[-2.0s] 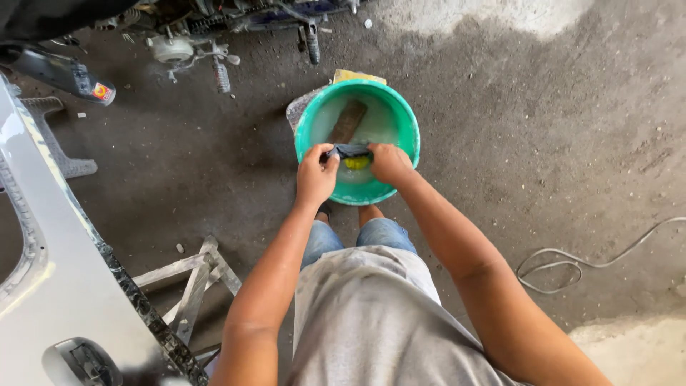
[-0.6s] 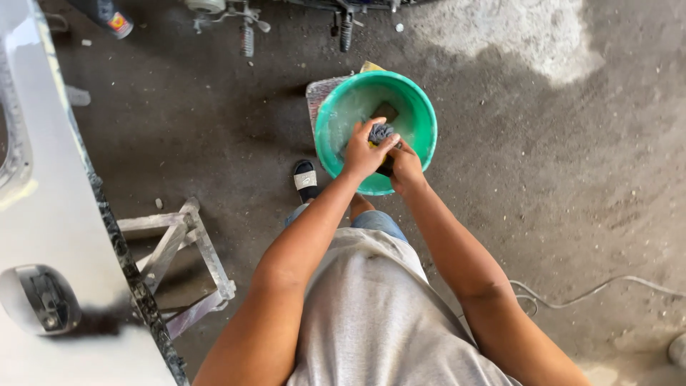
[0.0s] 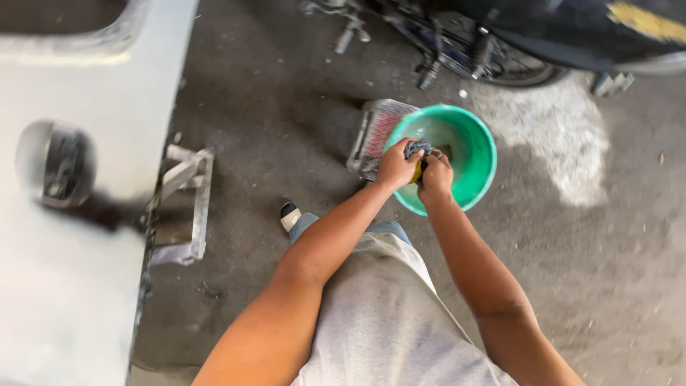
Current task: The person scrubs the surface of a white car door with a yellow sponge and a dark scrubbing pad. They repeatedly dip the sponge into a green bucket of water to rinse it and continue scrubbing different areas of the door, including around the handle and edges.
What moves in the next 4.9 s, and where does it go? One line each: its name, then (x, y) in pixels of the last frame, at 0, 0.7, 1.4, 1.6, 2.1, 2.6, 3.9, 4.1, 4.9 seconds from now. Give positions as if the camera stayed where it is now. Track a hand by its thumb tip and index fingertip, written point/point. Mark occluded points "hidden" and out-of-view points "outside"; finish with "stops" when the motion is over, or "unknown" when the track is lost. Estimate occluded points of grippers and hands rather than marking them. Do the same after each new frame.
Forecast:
yellow and gray sponge cloth: (417, 155) (70, 169) (30, 190) (68, 200) outside outside outside outside outside
small dark scrubbing pad: (424, 165) (159, 146) (66, 158) (67, 175) (62, 177) (43, 170) outside outside outside
left hand: (423, 152)/(417, 140) (99, 169)/(73, 159) (55, 190)/(39, 179) (84, 203)/(73, 191) outside outside outside outside outside
right hand: (428, 156)/(429, 147) (155, 147)/(154, 134) (80, 165)/(62, 157) (89, 178)/(64, 178) (82, 177)/(59, 181) (65, 172)/(37, 174) outside outside (2, 43)/outside

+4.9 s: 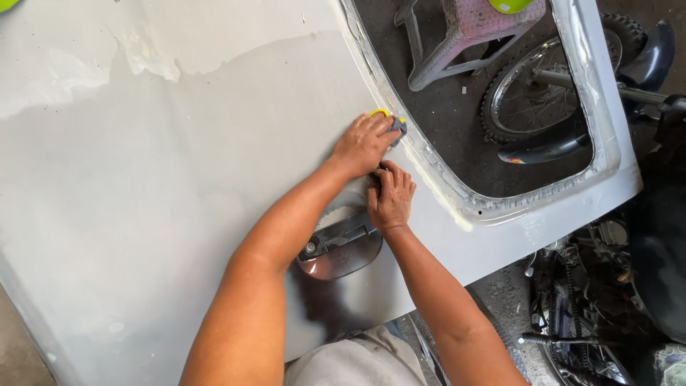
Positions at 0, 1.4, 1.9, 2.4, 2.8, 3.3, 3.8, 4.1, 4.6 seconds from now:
yellow and gray sponge cloth: (388, 124) (205, 197) (194, 196) stops
small dark scrubbing pad: (379, 172) (342, 153) (299, 119) (249, 112) (263, 81) (322, 59) (202, 111) (201, 95) (183, 149)
left hand: (387, 141)/(396, 132) (231, 210)/(216, 190) (217, 209)/(201, 190) (214, 209)/(198, 191) stops
right hand: (374, 189)/(375, 172) (352, 169)/(342, 155) (297, 147)/(297, 120) (254, 148)/(250, 113) (257, 119)/(262, 82) (284, 85)/(309, 54) (216, 151)/(209, 114) (212, 142)/(201, 107) (207, 170)/(192, 144)

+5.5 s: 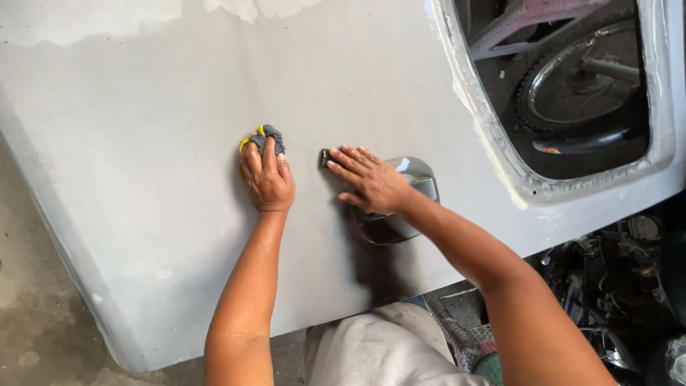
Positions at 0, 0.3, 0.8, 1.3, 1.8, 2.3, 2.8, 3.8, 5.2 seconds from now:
yellow and gray sponge cloth: (264, 140) (265, 144) (266, 146) (260, 142) (243, 150) (228, 150) (230, 153) (223, 154) (321, 116)
small dark scrubbing pad: (327, 159) (403, 91) (347, 159) (298, 155) (284, 123) (284, 112) (293, 170) (226, 37) (239, 103)
left hand: (283, 158)/(272, 138) (283, 161)/(272, 142) (282, 159)/(270, 140) (277, 157)/(266, 137) (258, 170)/(254, 149) (243, 174)/(237, 152) (244, 172)/(237, 151) (239, 173)/(229, 149) (279, 125)/(257, 97)
right hand: (344, 185)/(338, 148) (376, 128)/(399, 93) (345, 205)/(348, 164) (311, 184)/(308, 143) (300, 153)/(293, 119) (287, 151)/(285, 116) (286, 203)/(294, 164) (226, 75)/(230, 36) (310, 133)/(310, 109)

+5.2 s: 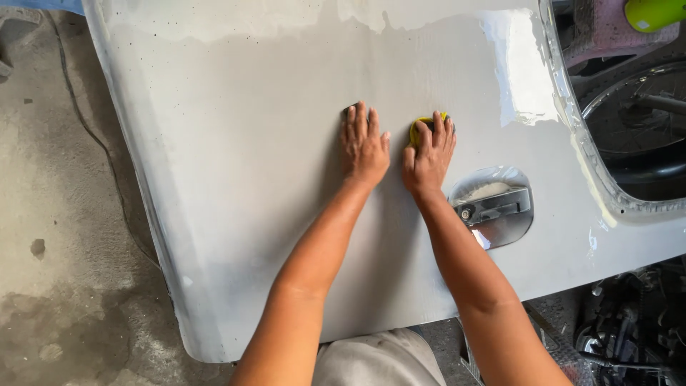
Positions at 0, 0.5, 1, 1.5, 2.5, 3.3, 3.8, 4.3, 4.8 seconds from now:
yellow and gray sponge cloth: (429, 129) (431, 129) (428, 128) (417, 117) (413, 119) (416, 116) (424, 119) stops
small dark scrubbing pad: (352, 110) (289, 81) (264, 91) (288, 86) (289, 82) (279, 76) (282, 74) (285, 60) (290, 85)
left hand: (386, 135)/(371, 106) (320, 94)/(306, 76) (285, 103)/(272, 87) (308, 107)/(296, 87) (336, 95)/(296, 80) (323, 93)/(286, 74) (339, 83)/(298, 67) (343, 69)/(298, 54) (341, 101)/(300, 81)
right hand: (414, 144)/(420, 121) (407, 139)/(419, 121) (406, 138)/(422, 115) (402, 135)/(422, 104) (402, 133)/(417, 105) (403, 132)/(419, 102) (409, 135)/(425, 105) stops

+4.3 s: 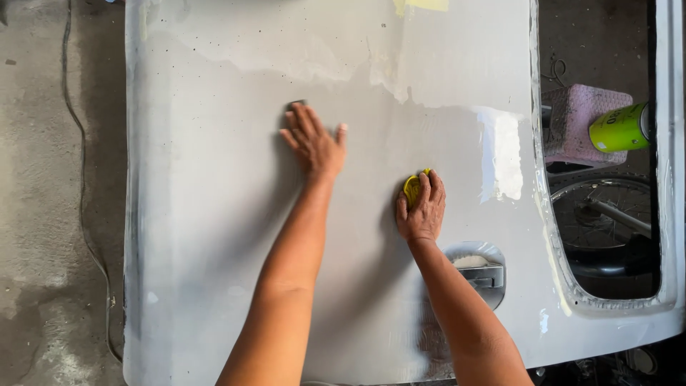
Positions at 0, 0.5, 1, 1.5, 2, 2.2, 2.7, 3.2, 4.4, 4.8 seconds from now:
yellow and gray sponge cloth: (418, 184) (415, 185) (417, 182) (418, 179) (419, 179) (418, 182) (421, 185) (423, 213) (421, 218) (421, 219)
small dark scrubbing pad: (297, 107) (298, 131) (311, 140) (328, 147) (318, 160) (355, 178) (344, 194) (349, 197) (278, 214) (270, 232)
left hand: (350, 126)/(310, 104) (344, 155)/(307, 129) (354, 169)/(318, 141) (371, 176)/(339, 148) (354, 187)/(323, 161) (375, 214)/(358, 180) (365, 233)/(347, 199) (368, 233)/(352, 202) (322, 232)/(289, 214) (325, 248)/(290, 229)
right hand: (402, 196)/(421, 173) (402, 196)/(421, 172) (404, 192)/(422, 170) (405, 190)/(422, 167) (405, 192)/(423, 167) (405, 192)/(422, 169) (410, 191)/(424, 173) (414, 222)/(427, 203) (412, 229)/(422, 210) (411, 229)/(423, 210)

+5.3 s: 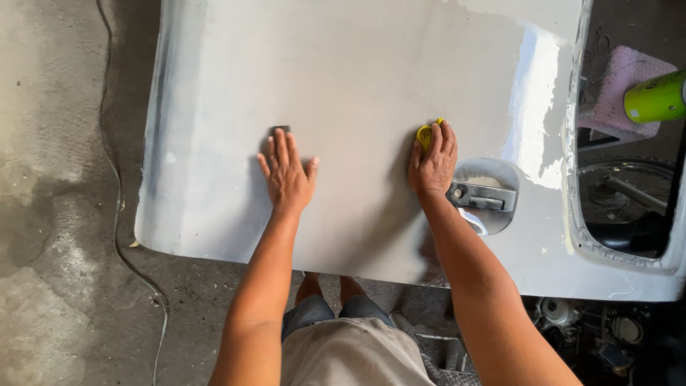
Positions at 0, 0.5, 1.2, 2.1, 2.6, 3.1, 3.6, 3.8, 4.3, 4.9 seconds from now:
yellow and gray sponge cloth: (430, 134) (432, 133) (429, 133) (429, 133) (427, 131) (429, 129) (431, 132) (434, 131) (436, 78) (415, 68)
small dark scrubbing pad: (280, 131) (278, 138) (346, 181) (270, 186) (256, 207) (306, 154) (364, 108) (307, 58) (351, 112) (349, 105)
left hand: (317, 157)/(287, 133) (325, 170)/(298, 140) (372, 222)/(351, 185) (308, 210)/(275, 185) (295, 229)/(262, 205) (343, 179)/(306, 150) (372, 141)/(350, 101) (338, 95)/(313, 63) (377, 148)/(356, 115) (374, 143)/(353, 110)
right hand: (418, 144)/(434, 124) (420, 142)/(436, 123) (418, 140)/(434, 121) (418, 141)/(434, 123) (417, 139)/(433, 121) (418, 137)/(435, 118) (420, 140)/(438, 121) (422, 145)/(440, 125) (429, 91)/(449, 65) (428, 85)/(417, 60)

